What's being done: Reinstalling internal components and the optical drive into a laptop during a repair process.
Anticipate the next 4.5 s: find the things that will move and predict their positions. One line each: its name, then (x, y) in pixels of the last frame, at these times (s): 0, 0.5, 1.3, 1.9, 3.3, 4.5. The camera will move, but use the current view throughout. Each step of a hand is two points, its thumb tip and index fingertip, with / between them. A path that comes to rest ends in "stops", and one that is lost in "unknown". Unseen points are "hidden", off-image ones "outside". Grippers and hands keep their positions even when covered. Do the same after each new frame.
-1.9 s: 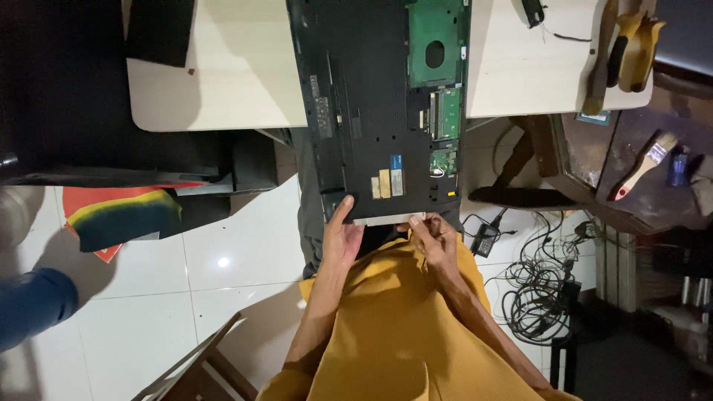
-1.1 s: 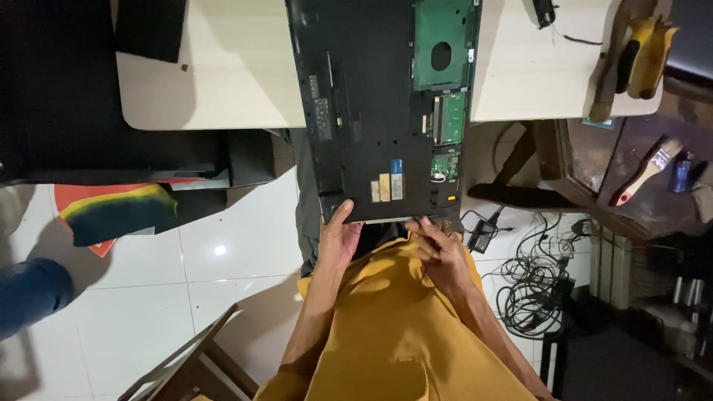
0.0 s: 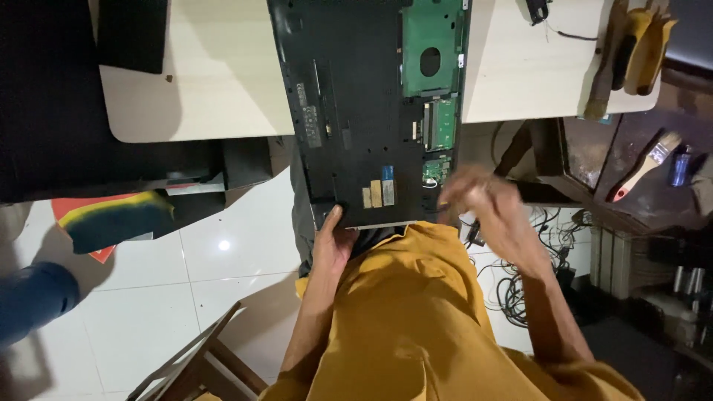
orange-handled screwdriver: (448, 205) (423, 150) (387, 158) hidden hidden (435, 212)
right hand: (467, 189)/(446, 218) (403, 158)/(412, 140) (382, 158)/(386, 153) (405, 157)/(404, 164) (417, 151)/(400, 146) (408, 225)/(428, 173)

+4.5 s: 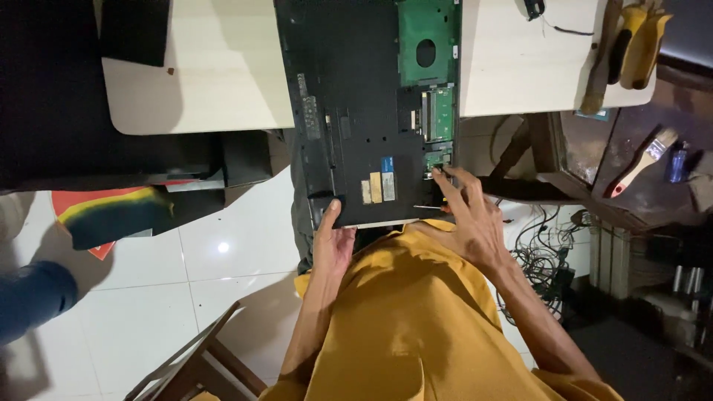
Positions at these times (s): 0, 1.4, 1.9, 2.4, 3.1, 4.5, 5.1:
black laptop with exposed circuit boards: (372, 104) (376, 102) (373, 82) (374, 69) (374, 71) stops
silver optical drive: (380, 224) (381, 216) (383, 195) (383, 185) stops
orange-handled screwdriver: (439, 208) (450, 199) (463, 180) (462, 171) (442, 165) (437, 194) (436, 196)
left hand: (335, 207)/(335, 197) (329, 190)/(327, 190) (327, 179)/(327, 171) (328, 166)/(325, 162) (352, 188)/(329, 148) (350, 184)/(357, 184) (361, 188)/(363, 189)
right hand: (413, 222)/(431, 169) (418, 220)/(432, 166) (421, 196)/(448, 141) (421, 185)/(453, 132) (410, 187)/(421, 135) (410, 176)/(405, 190) (405, 177)/(400, 190)

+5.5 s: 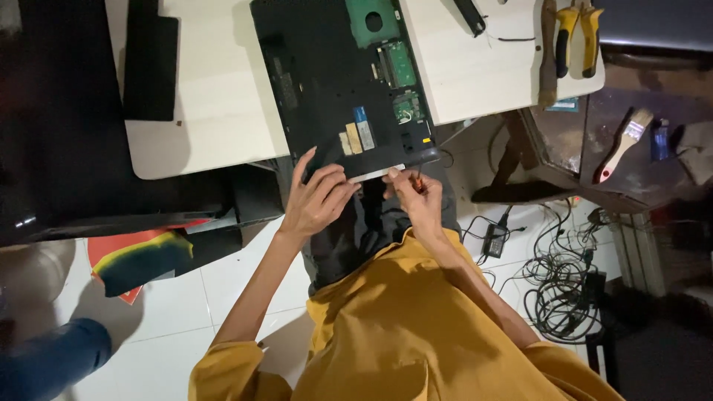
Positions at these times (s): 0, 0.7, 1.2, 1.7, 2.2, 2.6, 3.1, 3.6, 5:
silver optical drive: (373, 175) (368, 183) (368, 186) (368, 188) (368, 188) (370, 185) (377, 180) (377, 173) (372, 164)
orange-handled screwdriver: (417, 183) (427, 209) (434, 209) (437, 206) (435, 202) (433, 201) (440, 184) (437, 161) (459, 70)
left hand: (356, 179)/(349, 183) (348, 207)/(339, 199) (355, 202)/(346, 194) (348, 194)/(347, 197) (342, 198)/(346, 195) (346, 196)/(348, 191) (351, 188)/(352, 187) (351, 181)/(352, 180) (345, 176)/(348, 170)
right hand: (388, 172)/(387, 181) (409, 190)/(407, 179) (408, 187)/(407, 184) (406, 192)/(409, 190) (403, 187)/(409, 184) (402, 181)/(408, 180) (410, 173)/(416, 163) (409, 169)/(415, 137) (450, 72)/(449, 59)

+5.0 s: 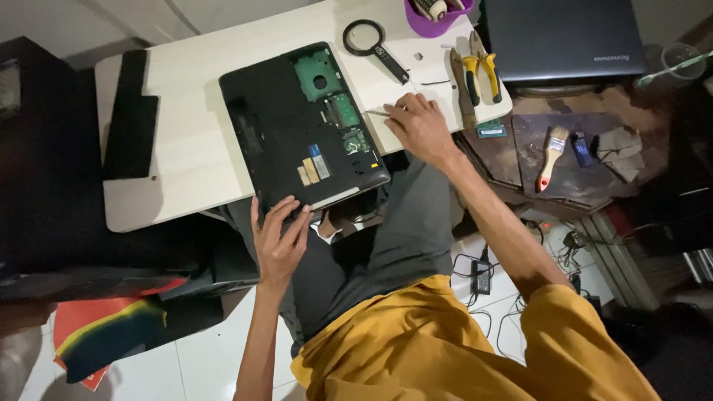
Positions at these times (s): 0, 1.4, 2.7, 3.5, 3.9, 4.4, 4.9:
silver optical drive: (332, 199) (325, 216) stops
orange-handled screwdriver: (390, 115) (409, 137) stops
short thin black wire: (435, 82) (354, 245) (348, 248) (350, 241) (348, 235) (340, 227) (338, 221)
left hand: (310, 213)/(310, 206) (312, 234)/(306, 223) (343, 239)/(343, 234) (347, 230)/(349, 231) (347, 227)/(344, 221) (330, 218)/(336, 219) (317, 220)/(330, 225)
right hand: (389, 120)/(387, 111) (360, 238)/(373, 224) (352, 258)/(351, 261) (354, 241)/(354, 241) (353, 236)/(352, 238) (346, 230)/(347, 226) (344, 222)/(342, 221)

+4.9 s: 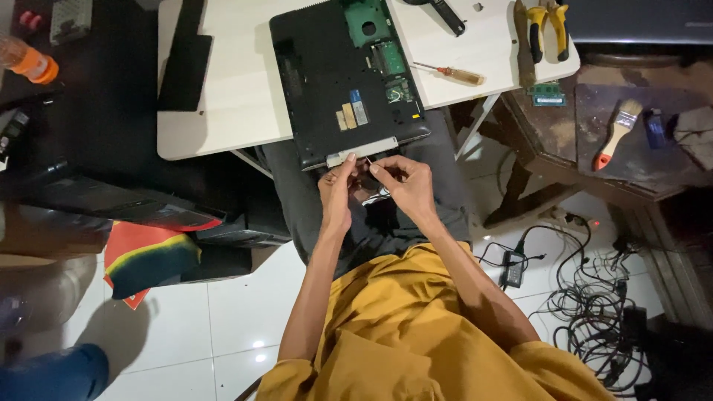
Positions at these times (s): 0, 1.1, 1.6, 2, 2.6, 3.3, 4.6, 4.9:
short thin black wire: (370, 163) (368, 163) (365, 165) (365, 164) (362, 164) (350, 167) stops
left hand: (350, 160)/(362, 168) (341, 155)/(355, 162) (332, 160)/(353, 161) (331, 158)/(348, 160) (333, 158)/(348, 155) (336, 169)/(347, 163) (346, 158)/(350, 169) (348, 156)/(351, 170)
right hand: (375, 166)/(374, 166) (367, 168)/(371, 168) (367, 175)/(369, 176) (367, 171)/(369, 171) (362, 172)/(365, 173) (349, 175)/(353, 174) stops

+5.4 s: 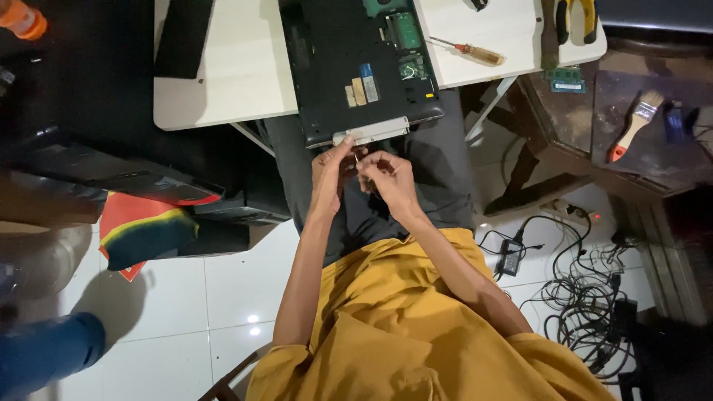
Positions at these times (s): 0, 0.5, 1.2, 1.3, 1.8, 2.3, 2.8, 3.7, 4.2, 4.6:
short thin black wire: (356, 159) (415, 113) (500, 45) stops
left hand: (351, 134)/(356, 141) (354, 148)/(359, 154) (342, 137)/(344, 153) (337, 142)/(340, 157) (337, 142)/(332, 130) (337, 134)/(333, 114) (340, 132)/(333, 116) (338, 133)/(333, 114) (340, 131)/(326, 95) (339, 127)/(327, 88)
right hand: (359, 165)/(360, 172) (468, 70)/(472, 66) (429, 109)/(432, 125) (421, 116)/(424, 142) (400, 125)/(407, 143) (401, 118)/(406, 141) (402, 114)/(407, 134) (404, 119)/(405, 133) (401, 113)/(405, 130) (413, 105)/(423, 113)

